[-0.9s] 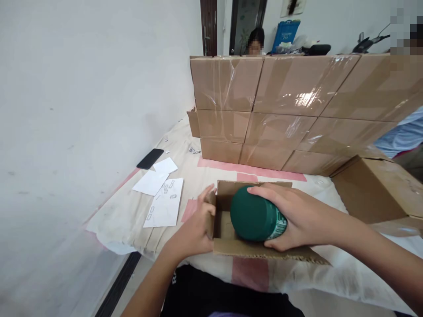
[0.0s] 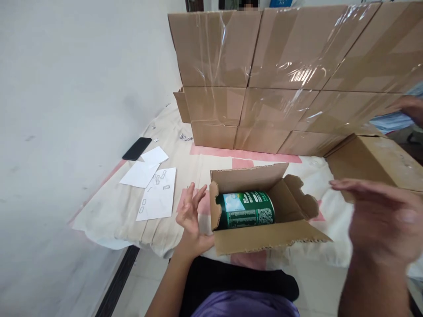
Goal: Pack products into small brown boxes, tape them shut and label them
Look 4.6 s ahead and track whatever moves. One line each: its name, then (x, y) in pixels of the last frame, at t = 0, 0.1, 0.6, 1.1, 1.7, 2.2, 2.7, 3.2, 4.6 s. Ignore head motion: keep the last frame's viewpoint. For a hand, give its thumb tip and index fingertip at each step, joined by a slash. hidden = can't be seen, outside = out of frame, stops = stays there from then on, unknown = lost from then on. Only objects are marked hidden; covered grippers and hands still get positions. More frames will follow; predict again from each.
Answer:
small brown cardboard box: (261, 214) (259, 213) (255, 204) (248, 198) (240, 174) (241, 165) stops
left hand: (229, 233)/(195, 204) (232, 241)/(207, 206) (217, 207)/(225, 195) (232, 216)/(227, 194) (226, 186)/(221, 168) (225, 182)/(224, 162) (223, 193)/(225, 186) (302, 214)/(303, 187) (297, 205)/(287, 174)
right hand: (388, 203)/(346, 182) (355, 223)/(302, 203) (288, 201)/(284, 182) (281, 202)/(270, 192) (324, 199)/(308, 199) (308, 193)/(297, 203) (307, 193)/(298, 205) (313, 190)/(300, 203) (299, 196)/(294, 203)

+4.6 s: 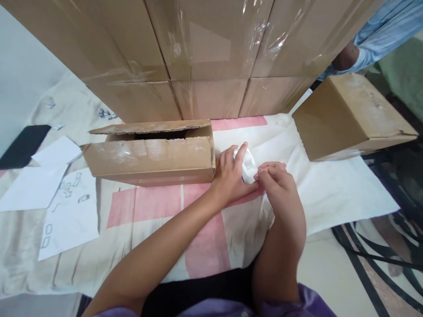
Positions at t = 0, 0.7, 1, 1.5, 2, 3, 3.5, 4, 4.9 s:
left hand: (260, 180)/(246, 144) (259, 173)/(236, 140) (257, 172)/(237, 140) (257, 172)/(237, 140) (258, 172)/(238, 140) (258, 173)/(239, 140) (258, 172)/(239, 142) (256, 177)/(248, 149) (262, 203)/(266, 200)
right hand: (259, 170)/(254, 180) (257, 170)/(261, 185) (256, 173)/(261, 185) (255, 174)/(268, 188) (254, 173)/(264, 187) (253, 173)/(265, 188) (253, 176)/(259, 187) (259, 173)/(254, 175) (255, 171)/(258, 160)

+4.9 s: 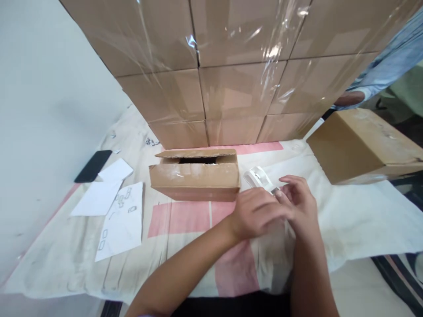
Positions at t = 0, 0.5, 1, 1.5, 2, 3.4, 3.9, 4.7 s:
small brown cardboard box: (196, 175) (190, 167) (188, 157) (189, 155) (190, 158) (201, 160) stops
left hand: (290, 218)/(293, 216) (146, 130)/(144, 136) (161, 153)/(163, 133) (160, 156)/(164, 134) (167, 146)/(169, 143) outside (101, 238)/(111, 224) (104, 239)/(113, 228)
right hand: (278, 192)/(279, 182) (208, 183)/(202, 165) (205, 173)/(198, 159) (203, 173)/(197, 159) (203, 174)/(197, 159) (131, 206)/(130, 191) stops

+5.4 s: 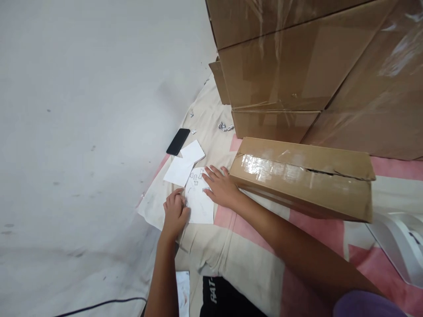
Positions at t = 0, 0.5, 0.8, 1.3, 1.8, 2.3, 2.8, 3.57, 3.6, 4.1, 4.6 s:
small label sticker: hidden hidden hidden hidden hidden hidden (181, 207) (185, 211) (188, 213) (198, 212) (247, 222)
left hand: (184, 207)/(186, 204) (184, 208)/(188, 201) (183, 206)/(187, 203) (185, 203)/(186, 201) (181, 200)/(182, 200) (179, 204)/(180, 205) (177, 207)/(178, 207) (183, 210)/(182, 211) (184, 211)/(184, 212) (194, 215)/(195, 214) (214, 224)/(215, 229)
right hand: (204, 189)/(203, 175) (205, 189)/(203, 175) (205, 189)/(203, 175) (204, 189)/(203, 175) (204, 189)/(202, 175) (204, 189)/(202, 175) (203, 189)/(202, 175) (194, 210)/(191, 200) (193, 213)/(191, 201) (197, 211)/(198, 208) (253, 232)/(248, 232)

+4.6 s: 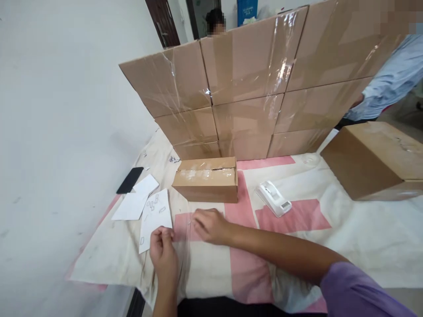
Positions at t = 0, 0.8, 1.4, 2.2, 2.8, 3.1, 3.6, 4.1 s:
small brown cardboard box: (207, 180) (216, 177) (214, 174) (214, 175) (214, 176) stops
small label sticker: (192, 219) (239, 197) hidden hidden hidden hidden hidden hidden
left hand: (166, 230)/(168, 237) (200, 160)/(199, 155) stops
right hand: (195, 222)/(193, 225) (240, 195)/(240, 201) (236, 199)/(238, 204) (236, 200)/(243, 205) (235, 201)/(244, 204) (233, 200)/(246, 190) (232, 203)/(244, 197) (229, 207)/(237, 194)

